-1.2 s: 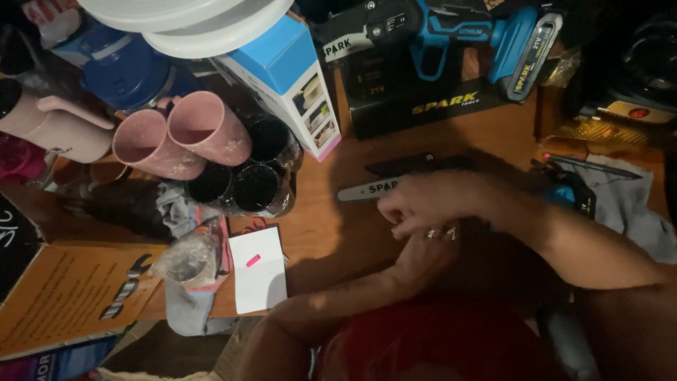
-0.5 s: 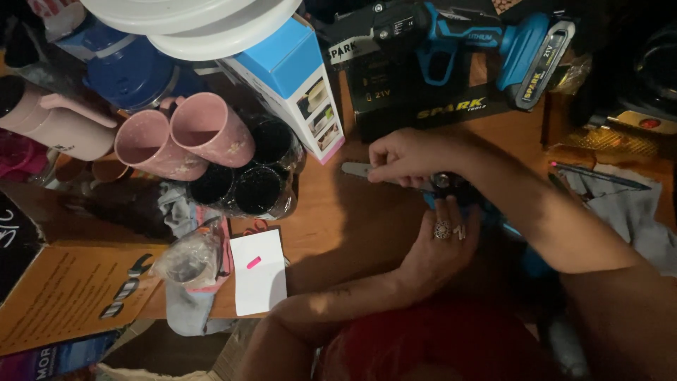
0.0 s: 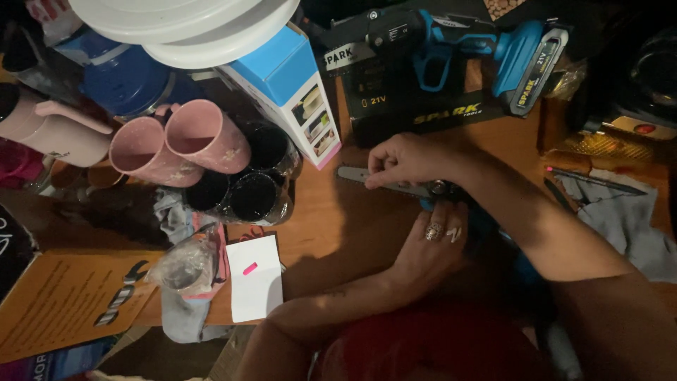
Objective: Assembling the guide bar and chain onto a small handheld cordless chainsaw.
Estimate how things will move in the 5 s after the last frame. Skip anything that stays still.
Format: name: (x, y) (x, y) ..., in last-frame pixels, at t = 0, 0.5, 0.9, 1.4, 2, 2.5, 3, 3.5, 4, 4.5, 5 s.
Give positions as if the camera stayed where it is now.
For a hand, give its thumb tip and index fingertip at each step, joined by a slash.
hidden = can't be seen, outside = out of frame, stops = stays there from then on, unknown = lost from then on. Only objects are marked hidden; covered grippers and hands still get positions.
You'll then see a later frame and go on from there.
small silver wrench: (416, 183) (418, 178) (420, 175) (424, 168) (425, 165) (430, 163) (433, 161) (436, 162) (429, 158) (442, 149) hidden
left hand: (464, 226)/(465, 206) (467, 219)/(467, 206) (467, 216)/(469, 202) (466, 217)/(471, 202) (467, 216)/(467, 202) (470, 216)/(469, 200) (463, 214)/(464, 201) (466, 218)/(466, 200) (465, 214)/(466, 200) (481, 233)/(465, 200) (441, 246)/(439, 223)
right hand: (370, 184)/(384, 184) (371, 175)/(385, 170) (377, 153)/(392, 153) (392, 138)/(383, 135) (399, 131)/(393, 136) (411, 123)/(405, 128) (419, 121)/(411, 115) (422, 118)/(423, 114) (416, 121)/(409, 120) (421, 101)/(408, 108) (480, 169)/(473, 143)

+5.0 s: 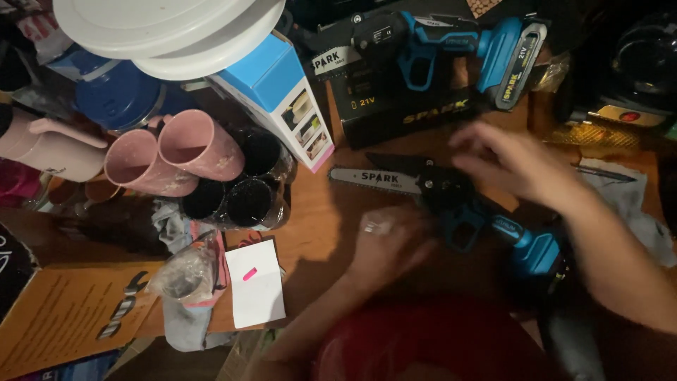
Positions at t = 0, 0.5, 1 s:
left hand: (431, 242)/(427, 220) (373, 195)/(377, 193) (379, 195)/(381, 196)
right hand: (464, 166)/(456, 140) (474, 226)/(481, 194) (472, 221)/(480, 196)

